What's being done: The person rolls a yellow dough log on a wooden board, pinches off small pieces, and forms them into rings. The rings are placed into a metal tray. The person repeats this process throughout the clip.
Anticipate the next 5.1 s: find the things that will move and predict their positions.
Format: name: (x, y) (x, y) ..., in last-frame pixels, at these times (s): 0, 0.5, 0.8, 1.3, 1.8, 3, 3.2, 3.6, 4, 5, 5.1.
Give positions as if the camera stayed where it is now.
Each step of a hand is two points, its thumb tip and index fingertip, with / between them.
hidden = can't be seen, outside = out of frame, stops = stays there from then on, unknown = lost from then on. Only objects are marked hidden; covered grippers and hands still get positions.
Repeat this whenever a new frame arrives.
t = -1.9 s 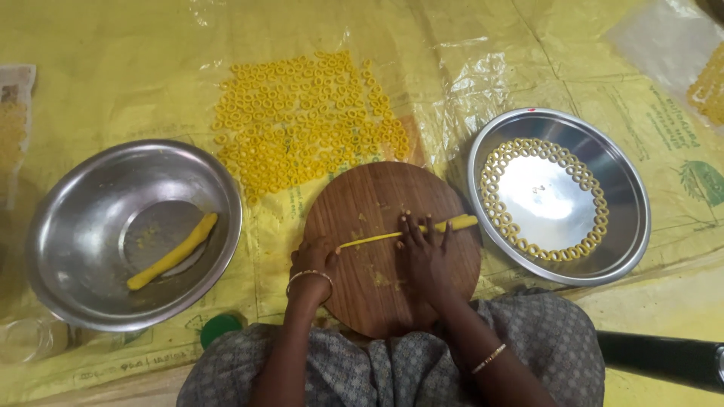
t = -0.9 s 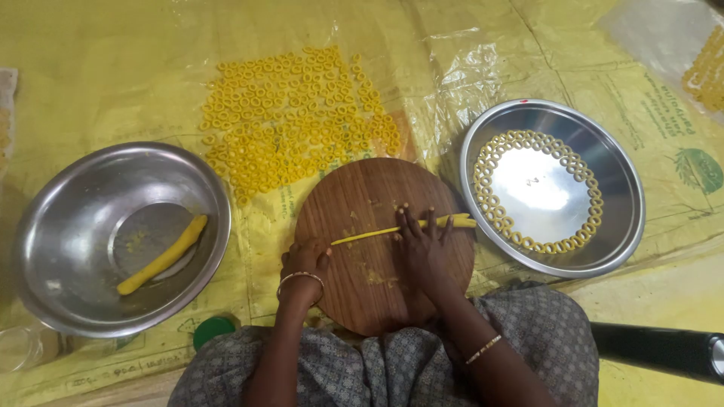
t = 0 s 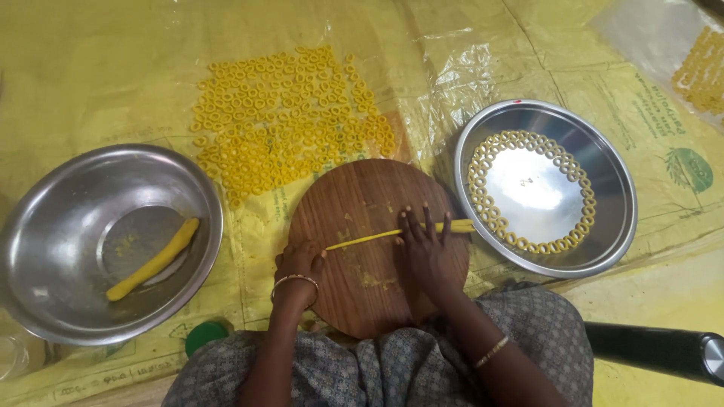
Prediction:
yellow dough log: (428, 228) (429, 240) (425, 228) (429, 230) (431, 229) (439, 237) (443, 232) (442, 230) (443, 236) (451, 236) (452, 232)
right hand: (400, 245)/(404, 217) (414, 256)/(412, 228) (397, 246)/(396, 217) (399, 247)/(397, 219) (404, 246)/(407, 216) (413, 257)/(421, 228) (416, 243)/(423, 215) (419, 245)/(426, 218) (421, 254)/(428, 225) (429, 250)/(437, 222) (430, 241)/(439, 213)

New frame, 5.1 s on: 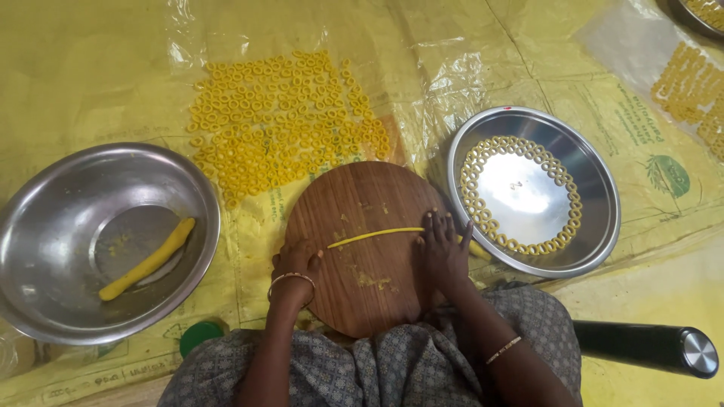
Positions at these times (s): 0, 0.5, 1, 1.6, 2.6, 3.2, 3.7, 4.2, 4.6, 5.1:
yellow dough log: (441, 234) (427, 231) (426, 232) (427, 226) (453, 199) (470, 247) (338, 193) (351, 198) stops
thin yellow dough strand: hidden hidden hidden hidden hidden (420, 224) (417, 226) (415, 228) (417, 225) (379, 239)
left hand: (321, 253)/(307, 241) (320, 253)/(306, 241) (320, 251)/(309, 243) (323, 249)/(309, 239) (325, 248)/(312, 239) (325, 247)/(313, 238) (316, 244)/(307, 236) (318, 246)/(310, 240) (327, 253)/(322, 248) (352, 262)/(367, 268)
right hand: (421, 242)/(429, 215) (432, 239)/(434, 215) (429, 239)/(430, 230) (446, 232)/(440, 216) (472, 227)/(471, 223) (468, 217)/(458, 174) (367, 175)/(362, 162) (427, 223)/(424, 218) (420, 233)/(422, 228) (384, 245)/(384, 239)

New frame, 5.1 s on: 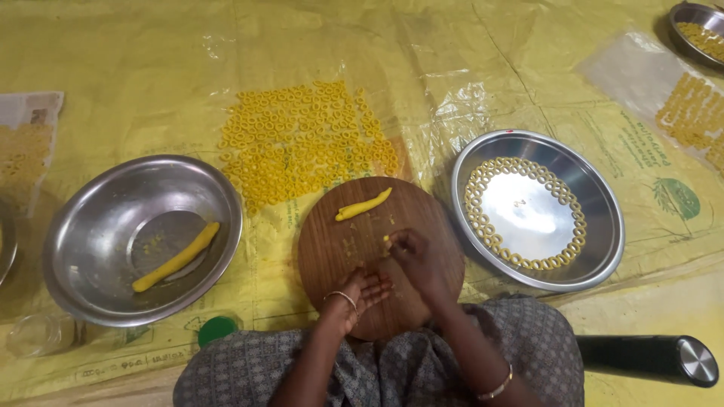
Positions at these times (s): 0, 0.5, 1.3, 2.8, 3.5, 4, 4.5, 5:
thin yellow dough strand: (388, 242) (375, 265) (366, 258) hidden (403, 249) (397, 238) (361, 254) (370, 257)
left hand: (362, 263)/(377, 270) (361, 247)/(363, 245) (363, 256)/(362, 253) (364, 269)/(367, 255) (355, 257)/(356, 257) (353, 256)/(352, 246) (354, 241)/(358, 233) (366, 248)/(365, 242)
right hand: (392, 247)/(392, 242) (394, 258)/(388, 256) (377, 263)/(373, 258) (378, 265)/(380, 257) (416, 240)/(412, 235) (407, 235)/(404, 228) (382, 259)/(375, 253) (380, 258)/(377, 251)

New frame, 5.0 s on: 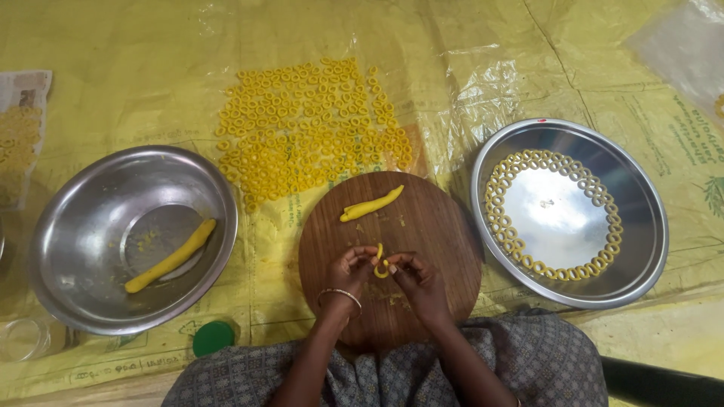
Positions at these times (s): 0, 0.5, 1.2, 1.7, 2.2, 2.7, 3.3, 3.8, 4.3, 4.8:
thin yellow dough strand: (380, 265) (385, 259) (381, 270) (384, 274) (409, 273) (407, 260) (389, 256) stops
left hand: (376, 258)/(375, 249) (382, 263)/(383, 256) (379, 271)/(373, 261) (372, 275)/(376, 263) (376, 268)/(378, 262) (385, 263)/(385, 252) (376, 248)/(379, 245) (377, 248)/(381, 244) (382, 252)/(384, 249) (386, 255)/(386, 255)
right hand: (391, 269)/(388, 261) (389, 272)/(387, 261) (387, 278)/(384, 261) (391, 282)/(385, 272) (412, 269)/(404, 263) (430, 250)/(428, 243) (405, 257)/(400, 253) (399, 258)/(393, 251) stops

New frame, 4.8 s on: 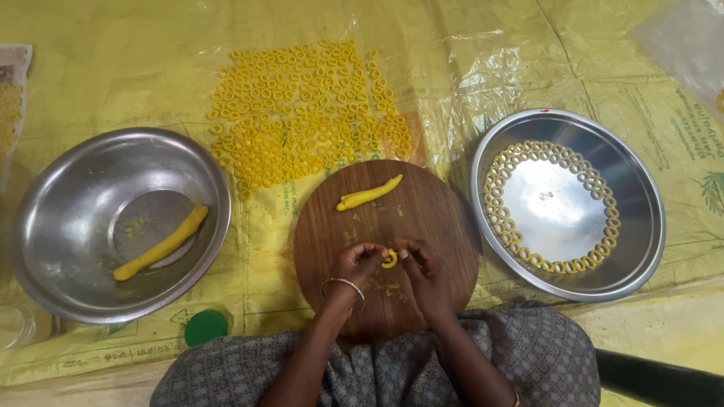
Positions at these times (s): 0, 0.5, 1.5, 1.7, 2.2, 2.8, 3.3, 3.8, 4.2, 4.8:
thin yellow dough strand: (388, 258) (385, 260) (386, 259) (385, 259) (388, 261) (390, 263) (386, 258) (388, 259) (392, 259) (421, 241)
left hand: (386, 252)/(386, 252) (382, 254)/(383, 248) (383, 255)/(384, 249) (384, 256)/(383, 251) (385, 257)/(386, 251) (383, 257)/(383, 248) (377, 252)/(378, 247) (383, 256)/(380, 248) (382, 256)/(381, 247) (376, 253)/(372, 244)
right hand: (400, 255)/(395, 245) (399, 259)/(394, 251) (398, 261)/(394, 250) (396, 262)/(393, 251) (397, 259)/(394, 253) (401, 258)/(398, 252) (399, 259)/(391, 252) (400, 258)/(393, 253) (402, 256)/(394, 252) (427, 242)/(426, 233)

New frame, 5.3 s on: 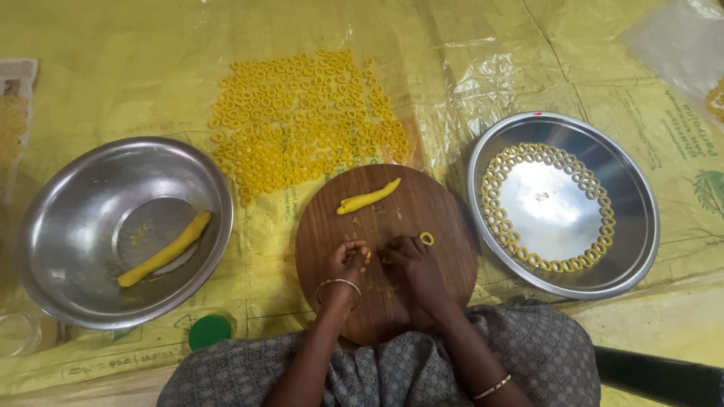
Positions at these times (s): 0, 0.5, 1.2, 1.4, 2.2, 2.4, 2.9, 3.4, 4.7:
small yellow dough ring: (385, 264) (381, 268) (382, 267) (383, 269) (386, 269) (384, 270) (383, 265) (382, 258) (410, 241)
left hand: (365, 249)/(366, 245) (381, 257)/(378, 250) (381, 262)/(380, 259) (381, 259)/(381, 260) (381, 261)/(380, 257) (380, 261)/(379, 257) (379, 260)/(377, 253) (371, 252)/(374, 248) (336, 240)/(345, 238)
right hand: (391, 271)/(383, 255) (388, 263)/(386, 259) (390, 264)/(387, 259) (391, 264)/(389, 259) (393, 265)/(389, 260) (392, 265)/(388, 261) (395, 259)/(389, 253) (393, 261)/(387, 256) (368, 271)/(366, 252)

